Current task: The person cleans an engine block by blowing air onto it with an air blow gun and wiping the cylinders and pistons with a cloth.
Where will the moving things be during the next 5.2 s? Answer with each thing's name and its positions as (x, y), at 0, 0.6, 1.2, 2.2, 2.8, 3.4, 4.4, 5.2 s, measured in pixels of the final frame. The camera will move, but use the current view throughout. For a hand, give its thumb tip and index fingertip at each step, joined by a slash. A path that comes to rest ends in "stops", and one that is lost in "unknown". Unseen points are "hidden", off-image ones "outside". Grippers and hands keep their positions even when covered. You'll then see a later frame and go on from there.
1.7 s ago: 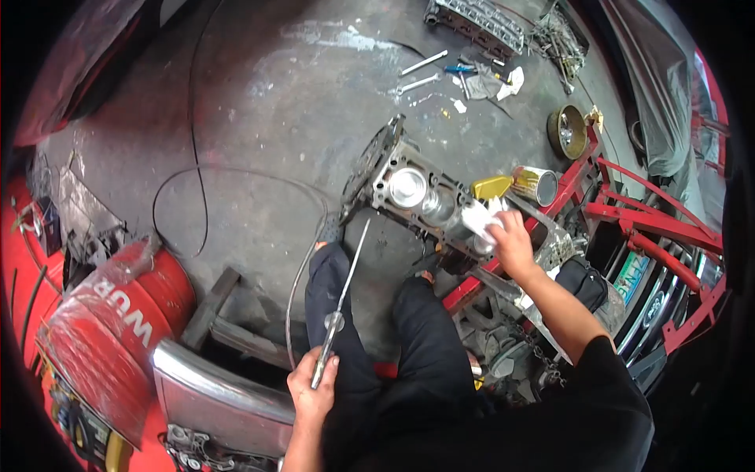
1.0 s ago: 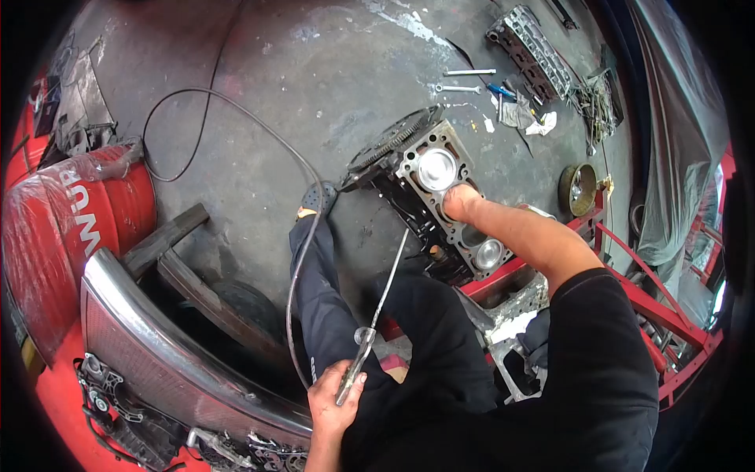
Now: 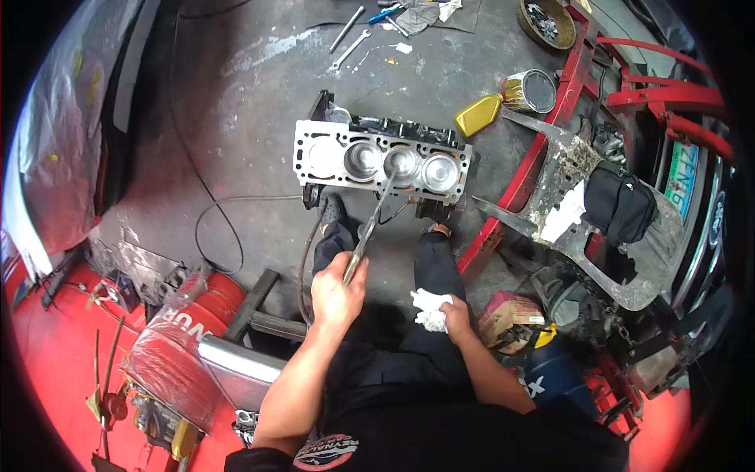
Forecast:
long-nozzle air blow gun: (368, 232) (344, 274) (277, 293) (285, 292) (257, 287) (296, 306) (283, 285) (410, 233)
white wiping cloth: (429, 309) (399, 154) hidden (432, 170) (419, 178) (398, 177) (392, 163) (478, 236)
left hand: (365, 260)/(354, 256) (340, 310)/(332, 299) (275, 321)/(274, 316) (283, 323)/(283, 318) (256, 314)/(259, 308) (298, 335)/(297, 329) (278, 320)/(279, 313) (406, 264)/(396, 260)
right hand: (441, 306)/(435, 302) (402, 167)/(404, 152) (406, 171)/(409, 169) (429, 177)/(436, 167) (423, 195)/(412, 177) (400, 176)/(398, 170) (399, 159)/(398, 155) (482, 245)/(489, 228)

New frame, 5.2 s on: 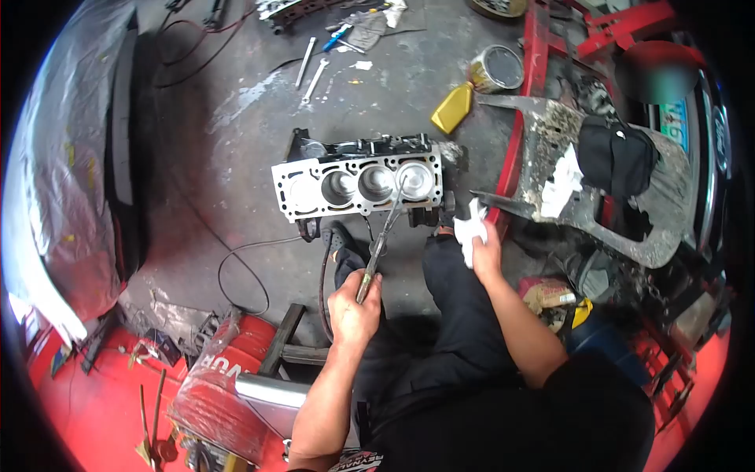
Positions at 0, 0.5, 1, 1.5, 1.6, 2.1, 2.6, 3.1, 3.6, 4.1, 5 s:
long-nozzle air blow gun: (379, 248) (297, 298) (252, 307) (232, 308) (234, 307) (268, 296) (254, 306) (217, 312) (252, 263) (315, 249) (252, 278)
white wiping cloth: (470, 231) (394, 187) (287, 170) (285, 209) (284, 207) (352, 152) (436, 150) (303, 191) (364, 328) (407, 312) (327, 185)
left hand: (380, 278)/(372, 276) (304, 331)/(299, 326) (252, 337)/(249, 331) (237, 333)/(238, 329) (238, 334)/(241, 331) (271, 332)/(271, 327) (260, 333)/(259, 326) (225, 333)/(227, 329) (248, 295)/(244, 295) (314, 277)/(303, 276) (248, 309)/(248, 304)
right hand: (475, 239)/(479, 221) (404, 205)/(398, 194) (289, 203)/(280, 180) (305, 226)/(288, 215) (302, 227)/(289, 217) (361, 175)/(348, 161) (433, 176)/(425, 158) (295, 212)/(293, 199) (371, 322)/(367, 321) (413, 306)/(411, 306) (334, 194)/(334, 183)

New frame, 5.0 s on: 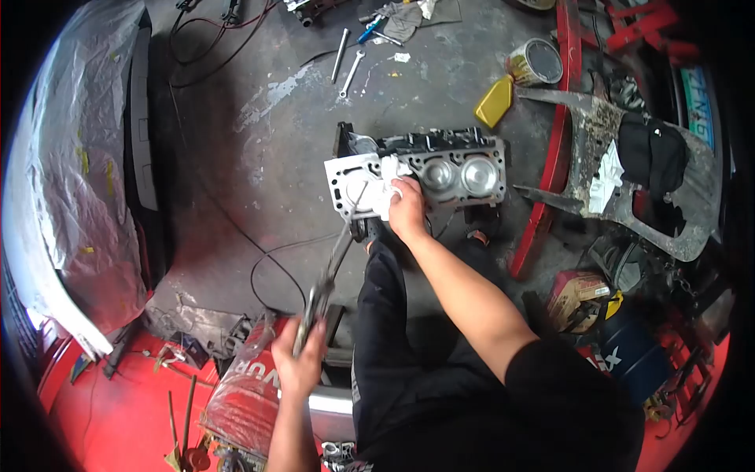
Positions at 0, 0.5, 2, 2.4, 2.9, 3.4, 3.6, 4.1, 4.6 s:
long-nozzle air blow gun: (322, 290) (270, 305) (346, 310) (303, 307) (267, 308) (267, 311) (297, 309) (342, 325) (230, 328)
white wiping cloth: (388, 183) (418, 212) (419, 184) (457, 201) (318, 164) (330, 200) (410, 154) (492, 143) (442, 198)
left hand: (319, 327)/(318, 320) (268, 333)/(269, 327) (352, 340)/(346, 331) (301, 340)/(298, 333) (270, 340)/(272, 333) (273, 346)/(273, 338) (307, 348)/(303, 339) (361, 364)/(351, 353) (235, 357)/(241, 349)
right hand: (396, 193)/(396, 181) (406, 198)/(408, 199) (431, 170)/(426, 166) (446, 190)/(446, 189) (333, 190)/(316, 175) (356, 223)/(343, 206) (421, 187)/(408, 170) (497, 179)/(492, 156) (415, 217)/(436, 197)

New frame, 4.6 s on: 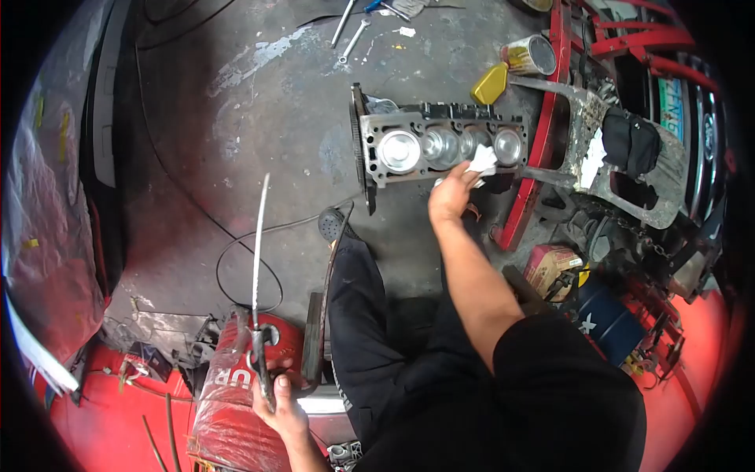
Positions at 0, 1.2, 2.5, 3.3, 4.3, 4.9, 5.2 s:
long-nozzle air blow gun: (257, 334) (484, 220) (362, 304) (314, 274) (320, 335) (483, 231) (499, 187)
white wiping cloth: (478, 164) (478, 339) (428, 146) (425, 160) (452, 135) (526, 293) (544, 323)
left hand: (278, 376)/(276, 361) (484, 251)/(468, 251) (372, 341)/(363, 333) (315, 320)/(311, 316) (338, 363)/(334, 357) (486, 269)/(467, 261) (503, 214)/(486, 220)
right hand: (449, 182)/(470, 163) (478, 344)/(469, 325) (434, 153)/(440, 142) (422, 149)/(420, 150) (443, 156)/(438, 153) (524, 281)/(514, 281) (545, 317)/(538, 316)

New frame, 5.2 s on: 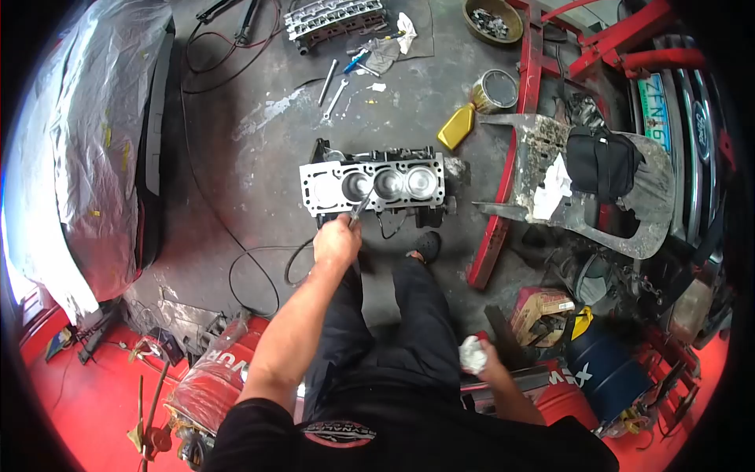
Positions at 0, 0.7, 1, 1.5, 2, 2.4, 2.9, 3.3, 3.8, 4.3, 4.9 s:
long-nozzle air blow gun: (359, 211) (270, 263) (244, 269) (287, 263) (372, 236) (414, 231) (431, 194) (462, 151) (400, 199) (377, 199) (399, 185)
white wiping cloth: (472, 354) (375, 172) (375, 202) (433, 164) (485, 345) (474, 349) (476, 354) (479, 361) (468, 351) (476, 359) (437, 163)
left hand: (361, 232)/(349, 236) (262, 288)/(262, 285) (238, 290)/(239, 291) (280, 291)/(278, 284) (373, 254)/(360, 255) (413, 245)/(400, 243) (429, 208)/(415, 201) (465, 165)/(445, 166) (406, 212)/(394, 211) (380, 211)/(367, 214) (399, 209)/(385, 216)
right hand: (473, 348)/(466, 346) (391, 166)/(383, 163) (369, 192)/(372, 195) (425, 190)/(428, 168) (488, 348)/(489, 336) (473, 351)/(471, 342) (479, 358)/(479, 346) (481, 365)/(481, 353) (470, 359)/(469, 349) (472, 359)/(473, 349) (433, 161)/(442, 166)

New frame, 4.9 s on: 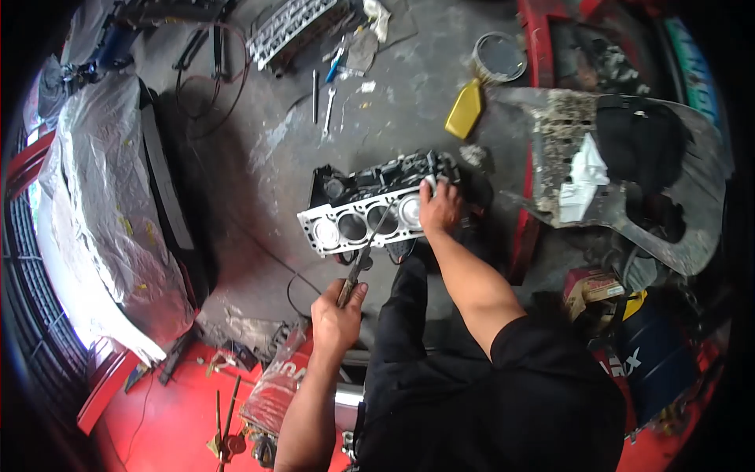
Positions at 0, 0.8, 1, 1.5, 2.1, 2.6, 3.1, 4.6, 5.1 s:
long-nozzle air blow gun: (362, 257) (352, 254) (354, 253) (357, 242) (327, 265) (323, 253) (305, 272) (265, 260) (294, 309)
left hand: (361, 289)/(352, 294) (350, 282)/(342, 281) (351, 282)/(343, 284) (355, 260)/(346, 266) (329, 292)/(324, 294) (323, 274)/(316, 281) (308, 297)/(308, 305) (266, 274)/(270, 281) (301, 328)/(304, 333)

